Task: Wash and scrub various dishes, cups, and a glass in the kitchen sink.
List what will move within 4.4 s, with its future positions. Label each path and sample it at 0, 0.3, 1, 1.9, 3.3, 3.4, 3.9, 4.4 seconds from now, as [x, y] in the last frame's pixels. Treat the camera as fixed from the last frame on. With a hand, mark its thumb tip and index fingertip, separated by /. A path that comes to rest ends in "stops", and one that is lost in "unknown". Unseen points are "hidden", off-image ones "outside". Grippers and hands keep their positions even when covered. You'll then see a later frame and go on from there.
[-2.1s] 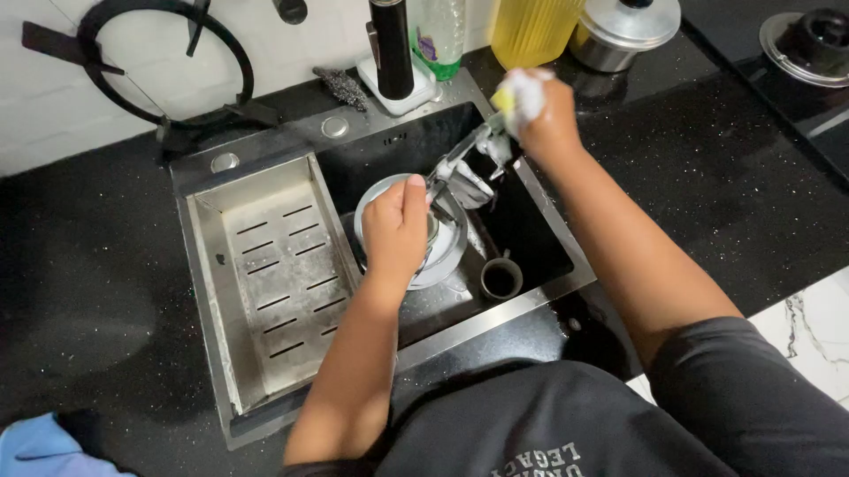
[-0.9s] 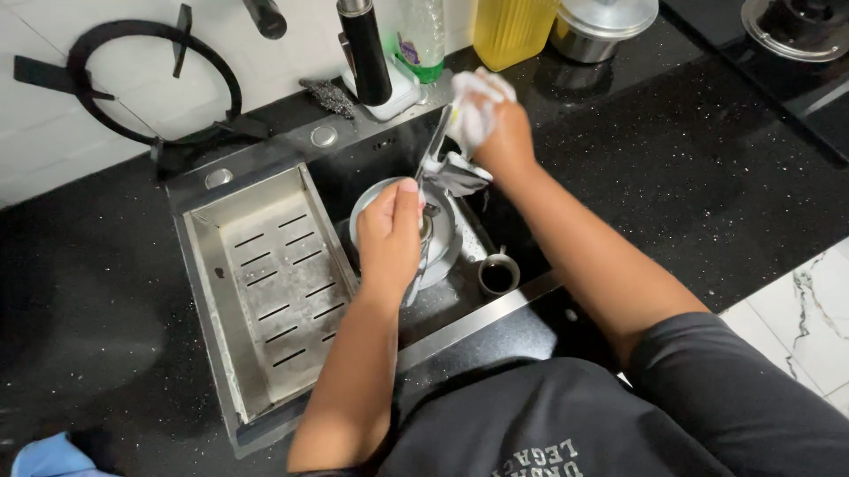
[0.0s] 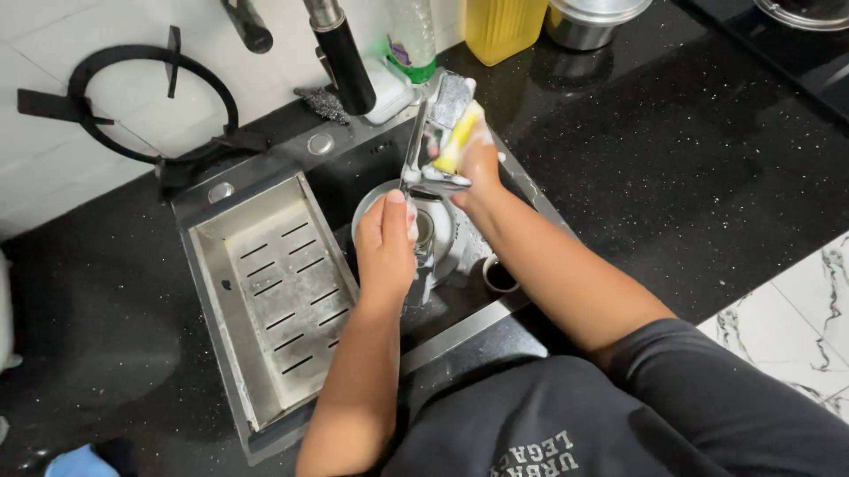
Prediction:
black stove burner grate: [424, 186] [434, 183] [429, 225] [436, 211] [432, 209] [429, 204] stops
yellow sponge: [456, 139] [483, 98] [446, 202] [423, 162] [431, 136] [454, 100] [452, 96] [440, 113]
left hand: [395, 193]/[410, 227] [399, 199]/[414, 228] [392, 191]/[420, 209] [414, 193]/[425, 212] [409, 189]/[423, 215] [408, 189]/[423, 216] [412, 192]/[425, 204] [403, 189]/[422, 210]
right hand: [478, 105]/[448, 105] [478, 62]/[465, 70] [404, 201]/[411, 185] [427, 157]/[423, 159] [440, 126]/[438, 126] [451, 101]/[450, 99] [459, 85]/[463, 82] [446, 110]/[448, 95]

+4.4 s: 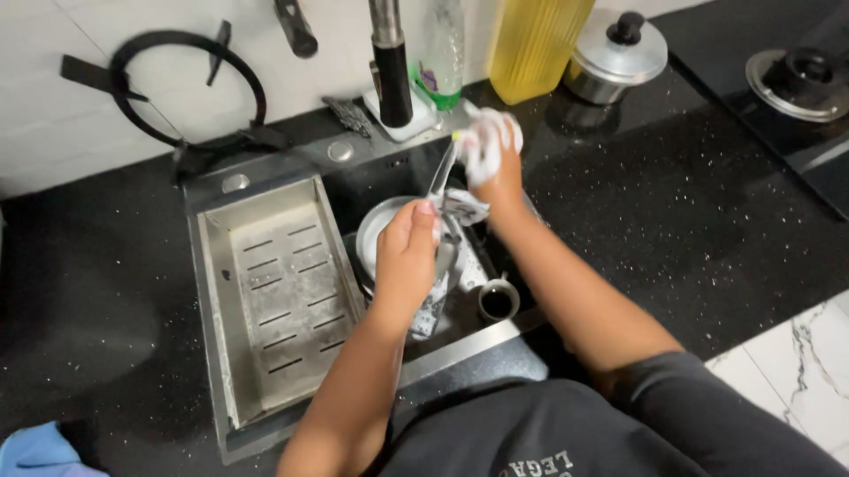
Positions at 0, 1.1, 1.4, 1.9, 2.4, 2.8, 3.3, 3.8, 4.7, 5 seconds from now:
black stove burner grate: [446, 219] [453, 216] [462, 214] [459, 212] [446, 236] [450, 228] [455, 236] [452, 224] [452, 237] [449, 238]
yellow sponge: [464, 138] [504, 119] [477, 182] [497, 161] [482, 163] [506, 161] [431, 201] [444, 177] [441, 102] [397, 95]
left hand: [425, 203]/[439, 226] [444, 217]/[457, 227] [449, 215]/[445, 235] [450, 215]/[461, 222] [433, 216]/[450, 221] [424, 210]/[430, 244] [426, 213]/[434, 238] [423, 210]/[430, 237] [427, 213]/[438, 228] [431, 219]/[436, 244]
right hand: [471, 136]/[474, 123] [535, 91]/[500, 96] [505, 152]/[473, 152] [494, 133]/[489, 136] [451, 168]/[460, 168] [510, 171]/[471, 172] [446, 185]/[444, 177] [448, 182]/[443, 177] [443, 107]/[433, 82] [384, 88]/[382, 65]

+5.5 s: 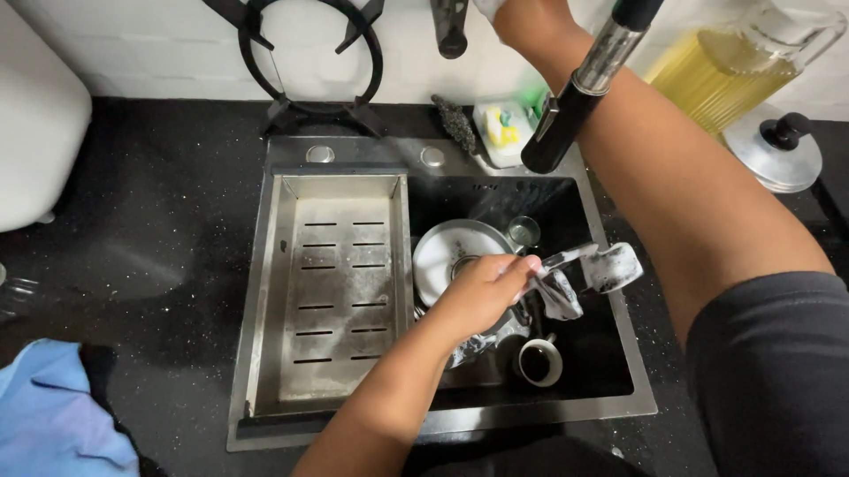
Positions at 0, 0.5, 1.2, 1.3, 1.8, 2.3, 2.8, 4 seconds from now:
black stove burner grate: [541, 289] [530, 282] [514, 279] [514, 280] [499, 272] [504, 271] [513, 262] [496, 265]
left hand: [534, 261]/[530, 289] [525, 251]/[528, 278] [500, 223]/[509, 247] [494, 219]/[510, 241] [472, 204]/[482, 232] [473, 204]/[483, 229] [492, 195]/[500, 225] [489, 206]/[475, 215]

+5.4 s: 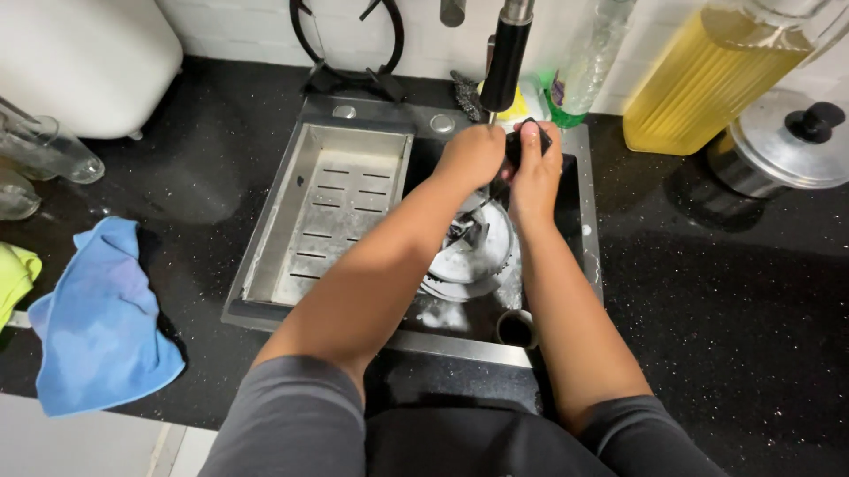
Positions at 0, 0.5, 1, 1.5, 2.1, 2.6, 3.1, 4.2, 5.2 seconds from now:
black stove burner grate: [486, 196] [489, 194] [493, 193] [485, 174] [476, 197] [469, 199] [466, 199] [466, 201] [491, 182]
left hand: [498, 132]/[494, 150] [496, 125]/[500, 161] [501, 127]/[493, 152] [469, 142]/[477, 167] [463, 135]/[472, 151] [458, 138]/[474, 131] [461, 131]/[477, 136] [509, 152]/[514, 137] [496, 140]/[488, 131]
right hand: [535, 123]/[523, 129] [542, 125]/[529, 130] [556, 129]/[536, 136] [578, 128]/[556, 134] [484, 150]/[481, 142] [483, 143]/[486, 128] [485, 141]/[477, 137] [478, 167]/[482, 138] [527, 122]/[517, 117]

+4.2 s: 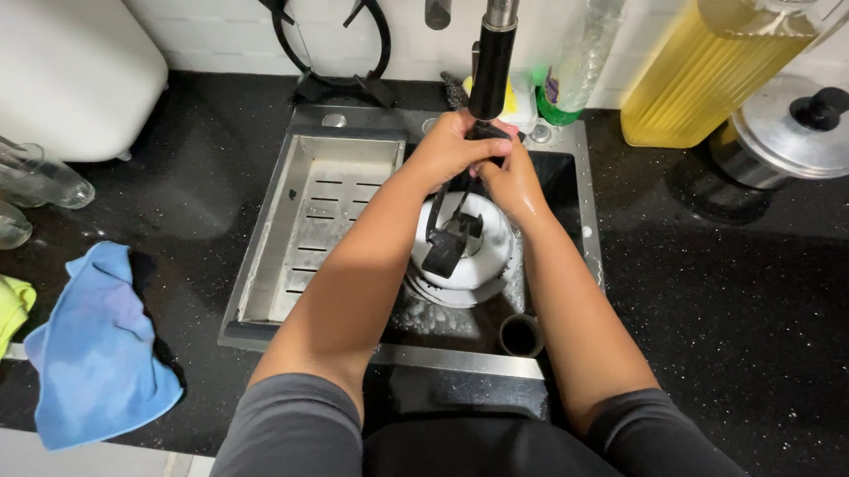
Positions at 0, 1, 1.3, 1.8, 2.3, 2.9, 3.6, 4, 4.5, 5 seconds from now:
black stove burner grate: [464, 199] [489, 179] [492, 179] [495, 161] [490, 160] [497, 167] [480, 191] [476, 202] [476, 209] [484, 203]
left hand: [506, 148]/[510, 131] [492, 135]/[484, 126] [491, 129]/[483, 134] [484, 152]/[485, 171] [447, 154]/[461, 168] [464, 129]/[476, 154] [459, 143]/[468, 149] [463, 138]/[475, 139] [462, 143]/[466, 140] [467, 134]/[469, 141]
right hand: [476, 164]/[478, 134] [523, 116]/[513, 111] [526, 120]/[518, 112] [553, 113]/[528, 106] [562, 107]/[545, 106] [523, 120]/[524, 121] [470, 154]/[475, 131] [480, 145]/[490, 136] [472, 155]/[481, 136] [478, 162]/[476, 138]

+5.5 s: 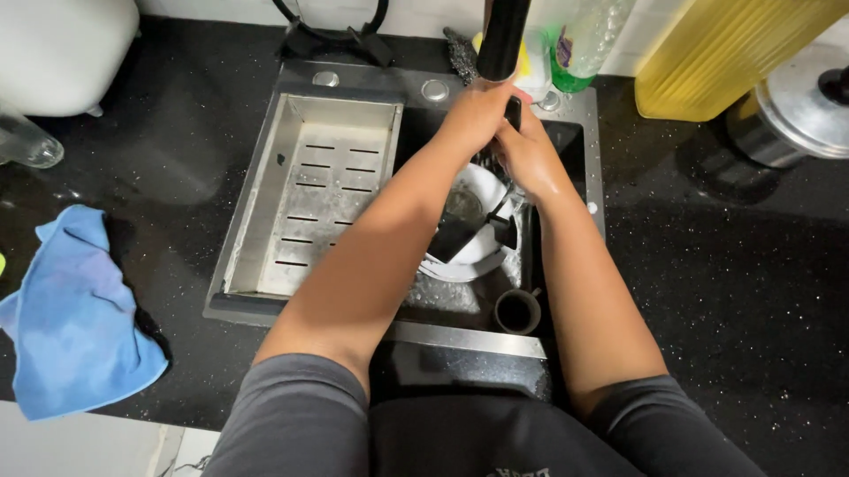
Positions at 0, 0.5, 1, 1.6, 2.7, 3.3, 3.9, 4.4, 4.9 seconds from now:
black stove burner grate: [483, 186] [495, 171] [508, 156] [511, 133] [496, 171] [515, 144] [496, 139] [430, 167] [350, 155]
left hand: [513, 71]/[525, 99] [498, 105]/[493, 113] [486, 146]/[479, 152] [448, 140]/[474, 141] [487, 98]/[497, 124] [510, 126]/[495, 119] [467, 207]/[449, 139] [380, 240]/[363, 173] [319, 252]/[274, 180]
right hand: [493, 113]/[487, 107] [507, 111]/[499, 108] [544, 92]/[532, 97] [590, 70]/[569, 75] [505, 113]/[493, 109] [585, 84]/[550, 89] [553, 81]/[525, 89] [465, 199]/[474, 111] [435, 160]/[453, 99]

